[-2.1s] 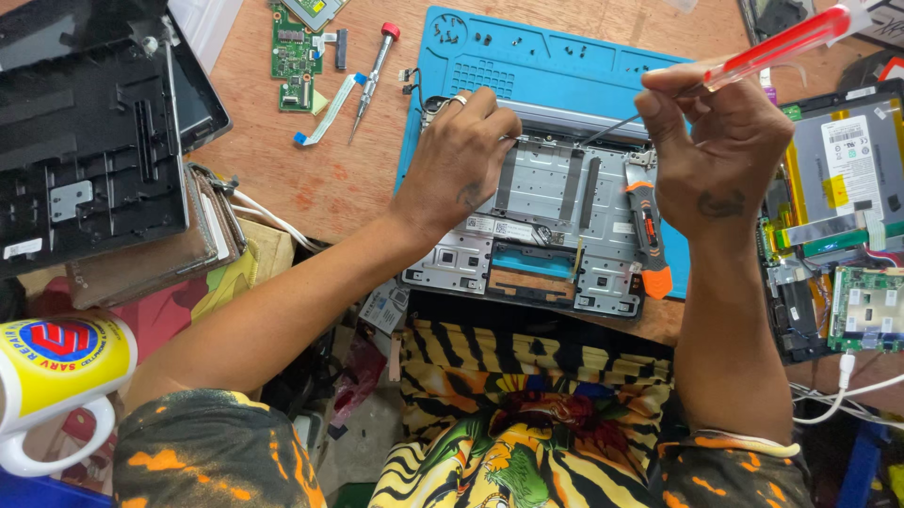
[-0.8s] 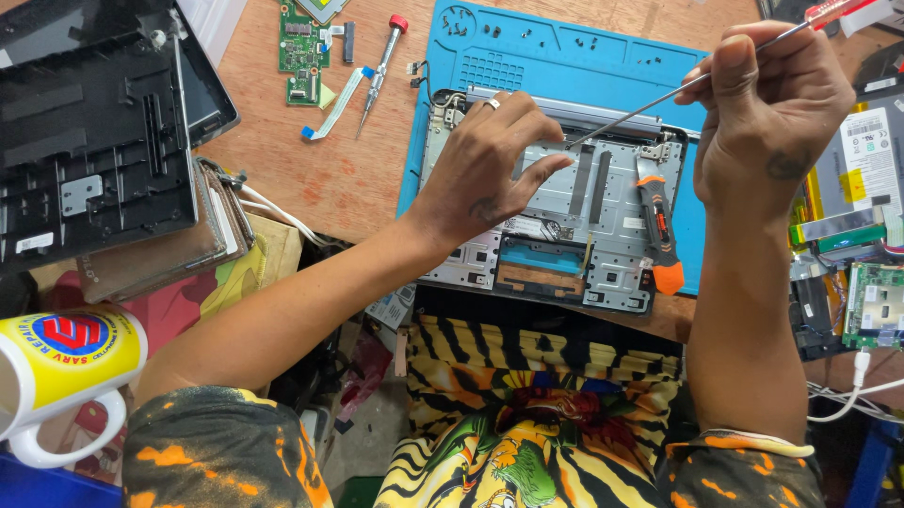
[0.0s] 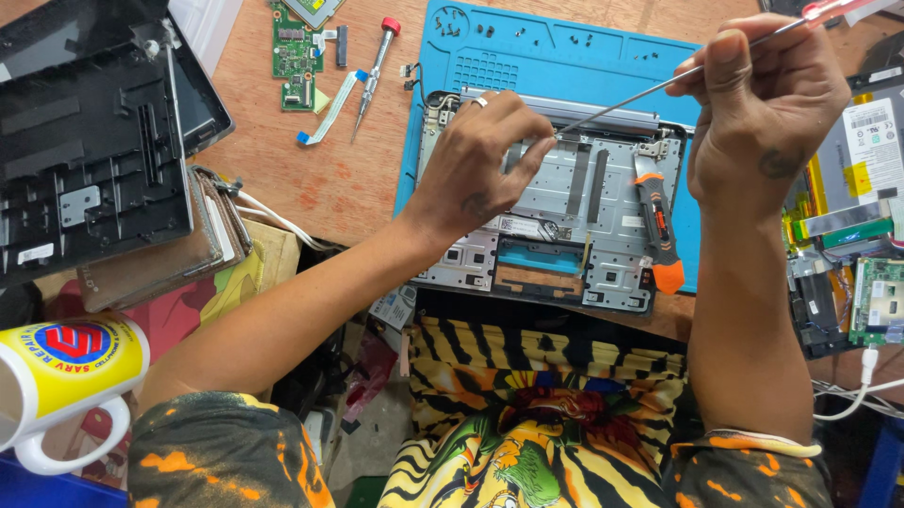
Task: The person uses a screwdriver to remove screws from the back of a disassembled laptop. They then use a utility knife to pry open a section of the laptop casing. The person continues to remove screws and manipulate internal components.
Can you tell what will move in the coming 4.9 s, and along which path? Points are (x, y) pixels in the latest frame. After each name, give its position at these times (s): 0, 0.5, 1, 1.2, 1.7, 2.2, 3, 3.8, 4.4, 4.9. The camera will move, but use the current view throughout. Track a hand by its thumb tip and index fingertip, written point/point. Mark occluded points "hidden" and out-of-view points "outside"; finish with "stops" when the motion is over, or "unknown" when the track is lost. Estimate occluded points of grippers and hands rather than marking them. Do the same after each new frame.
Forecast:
long red-handled screwdriver: (734, 54) (729, 53) (703, 67) (705, 64) (715, 63) (733, 22) (733, 22) (720, 21) (714, 25) (745, 35)
left hand: (550, 143)/(540, 145) (526, 132)/(524, 127) (523, 130)/(522, 129) (524, 132)/(522, 129) (525, 129)/(521, 126) (524, 134)/(523, 130) (527, 131)/(526, 131) (529, 132)/(528, 131) (532, 132)/(528, 133) (543, 98)/(550, 85)
right hand: (732, 44)/(732, 40) (726, 38)/(723, 48) (659, 66)/(673, 67) (655, 67)/(666, 71) (682, 66)/(687, 68) outside/(751, 8) outside/(738, 12) outside/(731, 17) outside/(723, 14) (704, 23)/(717, 22)

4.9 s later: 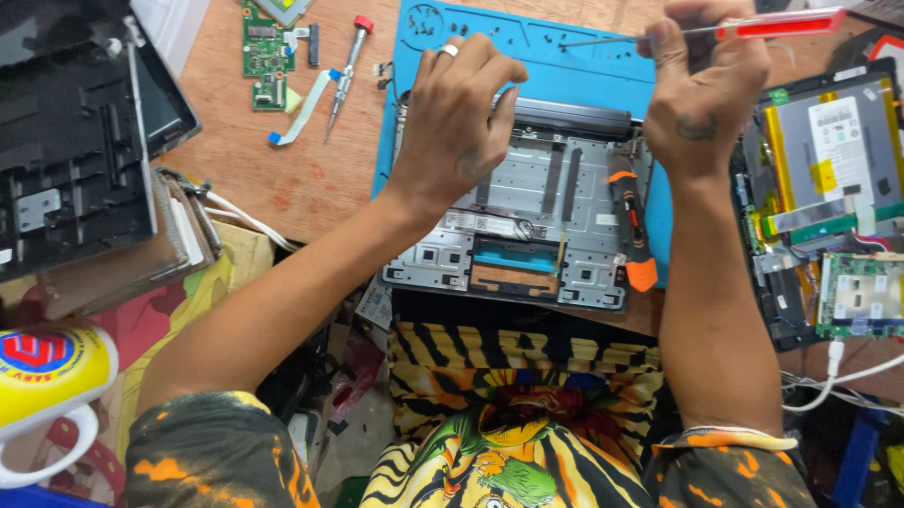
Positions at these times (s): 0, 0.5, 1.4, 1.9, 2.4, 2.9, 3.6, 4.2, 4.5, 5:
long red-handled screwdriver: (702, 31) (696, 26) (592, 154) (540, 161) (535, 157) (499, 162) (513, 171) (513, 179) (502, 181) (503, 168)
left hand: (508, 97)/(514, 85) (548, 84)/(557, 39) (418, 131)/(450, 114) (408, 132)/(430, 124) (458, 133)/(471, 113) (501, 179)/(513, 127) (497, 174)/(499, 163) (501, 174)/(507, 172) (518, 179)/(484, 175) (512, 182)/(494, 148)
right hand: (663, 20)/(675, 18) (662, 11)/(661, 18) (538, 157)/(549, 142) (490, 169)/(503, 158) (487, 164)/(500, 151) (483, 171)/(487, 172) (482, 181)/(487, 178) (480, 200)/(487, 187) (493, 194)/(487, 190) (492, 180)/(474, 163)

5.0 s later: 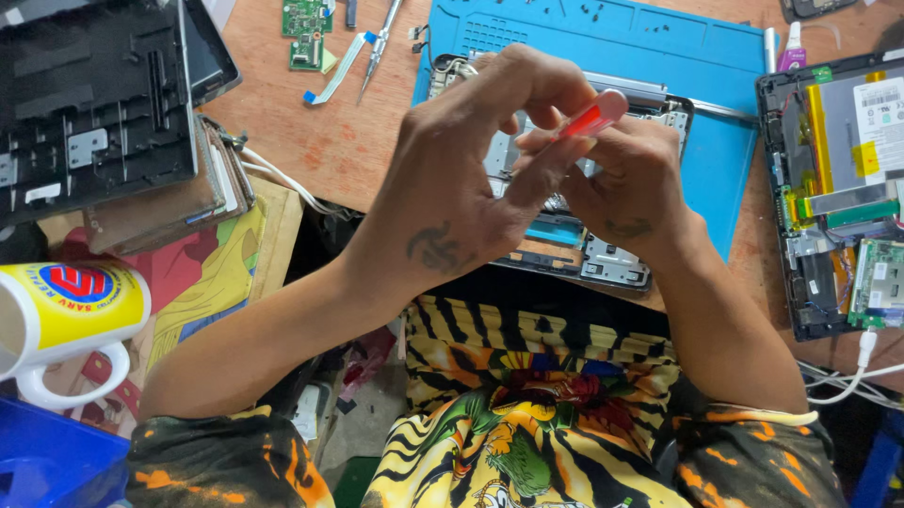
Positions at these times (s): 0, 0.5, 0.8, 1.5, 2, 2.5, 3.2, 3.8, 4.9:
long red-handled screwdriver: (568, 134) (553, 142) (567, 135) (560, 136) (586, 102) (587, 115) (697, 64) (823, 43) (893, 20)
left hand: (585, 141)/(574, 103) (569, 158)/(593, 85) (575, 147)/(581, 104) (575, 150)/(549, 115) (558, 137)/(523, 100) (509, 62)/(498, 98) (544, 163)/(539, 126) (548, 112)/(553, 97) (591, 65)/(591, 58)
right hand: (547, 151)/(532, 132) (554, 163)/(531, 168) (545, 177)/(528, 147) (545, 170)/(550, 151) (547, 143)/(543, 111) (540, 139)/(548, 110) (621, 96)/(638, 68) (775, 42)/(801, 20) (886, 0)/outside

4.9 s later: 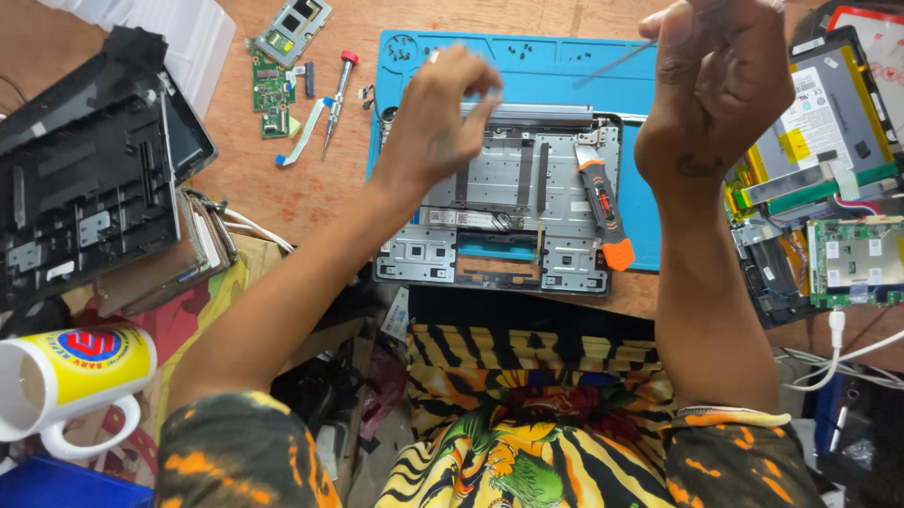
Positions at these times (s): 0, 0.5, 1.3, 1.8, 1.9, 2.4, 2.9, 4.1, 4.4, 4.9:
long red-handled screwdriver: (692, 28) (602, 30) (589, 42) (592, 39) hidden hidden hidden (576, 29) (567, 23) (553, 38)
opened laptop chassis: (500, 199) (500, 199) (500, 199) (500, 199) (500, 199) (500, 199) (500, 199) (500, 199) (500, 199) (482, 195)
thin metal bracket strip: (506, 135) (498, 135) (329, 117) (315, 172) (311, 175) (288, 188) stops
thin metal bracket strip: (492, 207) (492, 207) (492, 207) (492, 207) (492, 207) (480, 214) (417, 159) (305, 164) (280, 166) (280, 166)
left hand: (491, 98)/(489, 93) (472, 135)/(468, 138) (302, 138)/(294, 129) (293, 182)/(282, 182) (336, 180)/(333, 183) (466, 211)/(456, 208) (389, 167)/(384, 165) (326, 163)/(334, 150) (331, 158)/(329, 134) (354, 151)/(327, 119)
right hand: (678, 14)/(678, 10) (599, 49)/(591, 40) (581, 53)/(584, 66) (590, 59)/(588, 59) (588, 55)/(585, 60) (573, 57)/(573, 62) (575, 63)/(571, 62) (585, 70)/(585, 65) (580, 68)/(582, 62) (565, 80)/(568, 70)

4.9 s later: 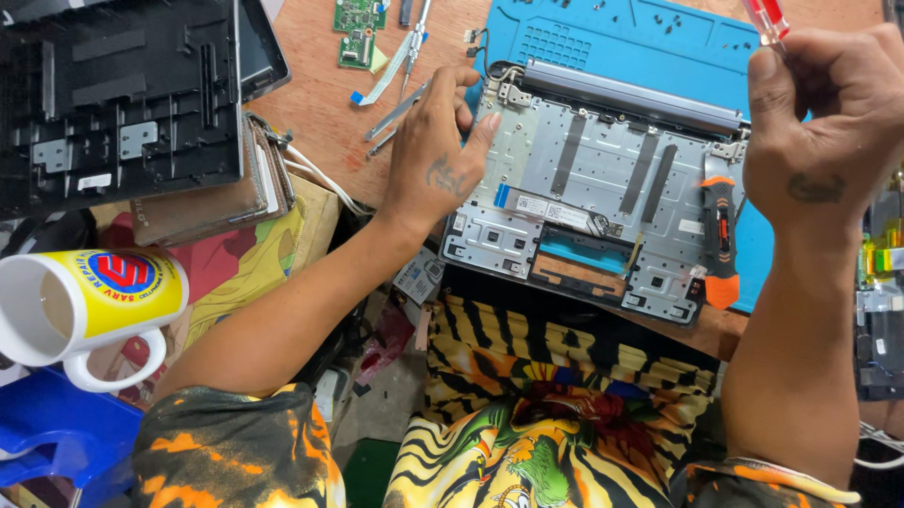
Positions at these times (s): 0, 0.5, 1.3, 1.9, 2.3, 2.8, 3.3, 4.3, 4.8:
long red-handled screwdriver: (775, 42) (752, 56) (708, 102) (675, 94) (688, 106) (692, 115) (697, 107) (682, 116) (686, 111)
left hand: (495, 117)/(474, 73) (488, 118)/(476, 69) (482, 119)/(473, 76) (488, 109)/(479, 72) (499, 93)/(485, 68) (504, 95)/(490, 68) (503, 95)/(489, 68) (496, 104)/(498, 71) (487, 103)/(519, 81)
right hand: (770, 95)/(776, 83) (750, 104)/(759, 93) (653, 128)/(702, 85) (645, 132)/(681, 84) (660, 121)/(689, 92) (681, 117)/(682, 82) (682, 108)/(686, 76) (677, 122)/(680, 87) (679, 104)/(670, 95)

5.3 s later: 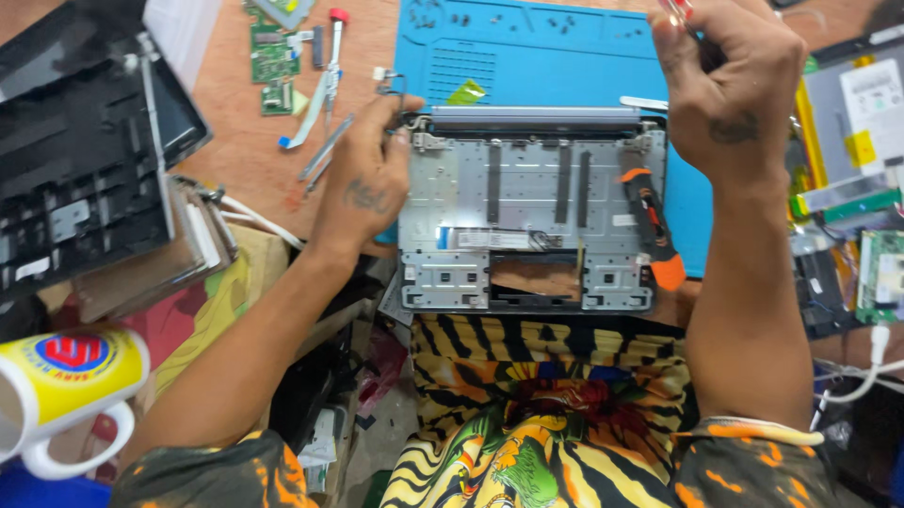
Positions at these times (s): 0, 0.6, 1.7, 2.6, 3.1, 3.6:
long red-handled screwdriver: (688, 23) (660, 46) (702, 96) (832, 136) (819, 97) (800, 97)
left hand: (403, 130)/(418, 101) (410, 137)/(433, 111) (407, 142)/(431, 113) (393, 148)/(417, 114) (392, 152)/(420, 118) (389, 155)/(417, 116)
right hand: (676, 27)/(672, 33) (653, 47)/(653, 54) (700, 111)/(713, 111) (786, 151)/(860, 140) (772, 117)/(864, 104) (755, 113)/(856, 105)

